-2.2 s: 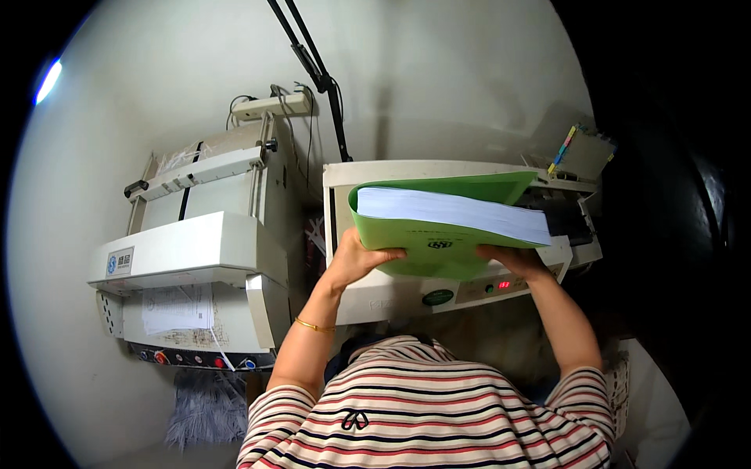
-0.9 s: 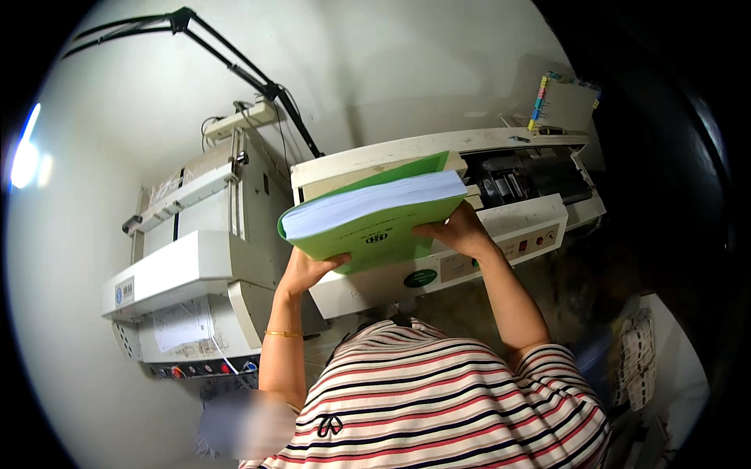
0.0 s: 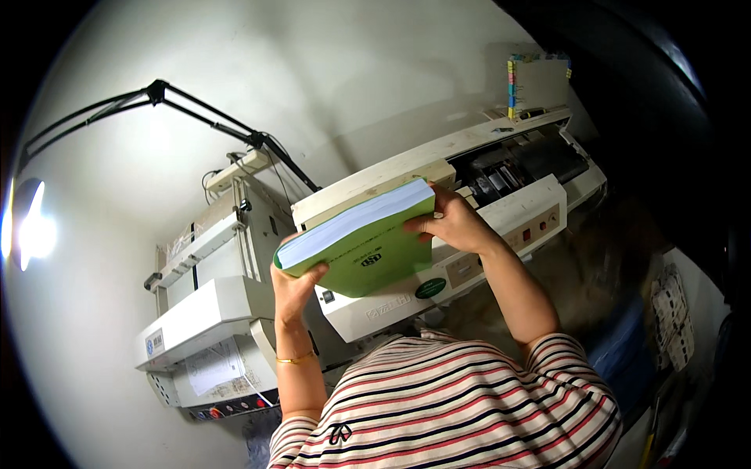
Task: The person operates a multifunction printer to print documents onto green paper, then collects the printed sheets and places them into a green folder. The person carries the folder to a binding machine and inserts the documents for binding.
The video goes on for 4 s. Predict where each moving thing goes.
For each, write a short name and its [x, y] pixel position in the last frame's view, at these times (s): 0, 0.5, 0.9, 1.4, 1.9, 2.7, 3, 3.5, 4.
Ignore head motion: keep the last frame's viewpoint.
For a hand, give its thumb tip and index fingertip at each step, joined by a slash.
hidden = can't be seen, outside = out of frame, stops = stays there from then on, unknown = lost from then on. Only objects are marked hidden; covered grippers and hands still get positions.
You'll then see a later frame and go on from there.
left hand: [330, 264]/[315, 239] [336, 262]/[324, 233] [316, 263]/[303, 244] [311, 263]/[300, 246] [325, 265]/[310, 248] stops
right hand: [408, 224]/[404, 196] [418, 219]/[414, 193] [415, 219]/[412, 197] [414, 218]/[426, 186] [419, 223]/[418, 202] [429, 217]/[442, 186] [434, 213]/[444, 199] [424, 220]/[442, 196] [432, 209]/[436, 195]

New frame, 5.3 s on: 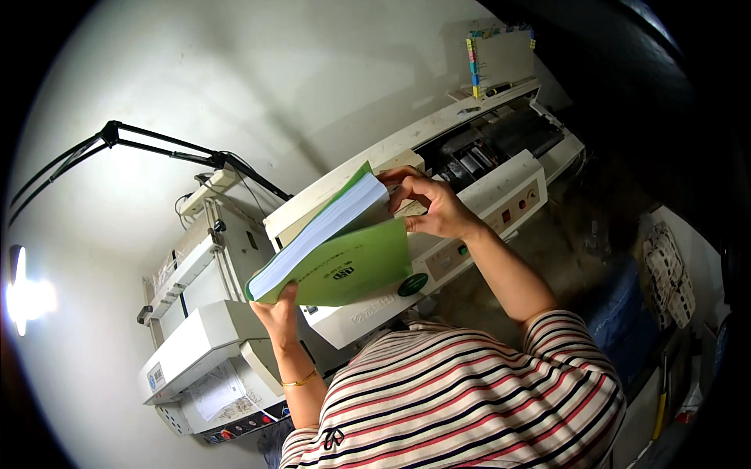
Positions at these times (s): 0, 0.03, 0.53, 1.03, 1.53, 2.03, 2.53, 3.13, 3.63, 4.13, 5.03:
thick stack of white printed pages: [322, 233] [321, 233] [319, 232] [320, 235] [324, 243] [322, 241] [324, 245] [327, 246] [330, 245] [331, 245] [333, 251]
left hand: [290, 280]/[278, 267] [290, 280]/[279, 266] [292, 277]/[276, 266] [293, 280]/[279, 263] [293, 286]/[279, 271] [300, 283]/[281, 270] [299, 287]/[281, 273] [301, 287]/[283, 273] [289, 297]/[273, 277] [262, 299]/[257, 287] [264, 302]/[261, 292]
right hand: [395, 225]/[399, 218] [396, 227]/[400, 221] [383, 220]/[389, 213] [382, 222]/[390, 202] [387, 227]/[378, 207] [380, 224]/[392, 190] [377, 237]/[371, 213] [376, 229]/[372, 202] [386, 227]/[384, 202] [389, 228]/[387, 200] [391, 231]/[389, 204]

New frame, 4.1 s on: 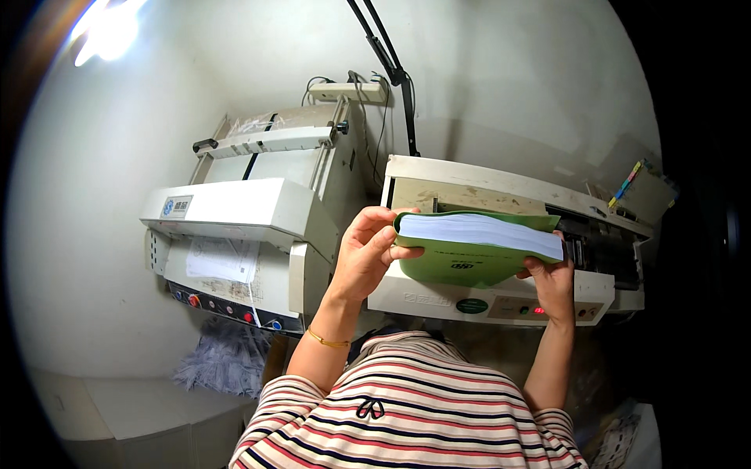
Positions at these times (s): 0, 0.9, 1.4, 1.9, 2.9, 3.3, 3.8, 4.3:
green printed cover sheet: [465, 261] [466, 262] [466, 263] [465, 261] [457, 254] [455, 262] [450, 266] [445, 270]
right hand: [526, 258]/[533, 235] [527, 261]/[534, 239] [527, 262]/[534, 239] [527, 262]/[534, 238] [522, 242]/[532, 233] [524, 244]/[534, 235] [527, 247]/[536, 237] [527, 250]/[541, 237]

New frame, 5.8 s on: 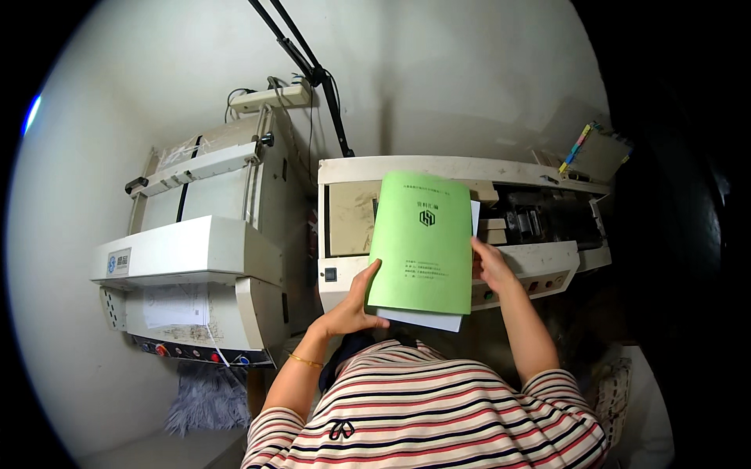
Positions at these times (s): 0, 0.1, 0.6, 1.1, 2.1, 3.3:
green printed cover sheet: [422, 240] [419, 239] [404, 228] [141, 233] [161, 249] [161, 249]
thick stack of white printed pages: [429, 281] [433, 314] [446, 286] [499, 238] [509, 270] [430, 289]
left hand: [388, 320]/[379, 262] [383, 304]/[377, 253] [351, 274]/[351, 254] [128, 291]/[135, 279] [281, 237]/[261, 202] [392, 255]/[387, 257]
right hand: [473, 236]/[461, 246] [464, 249]/[459, 255] [457, 272]/[461, 253] [513, 279]/[496, 263] [540, 295]/[533, 280] [497, 316]/[467, 305]

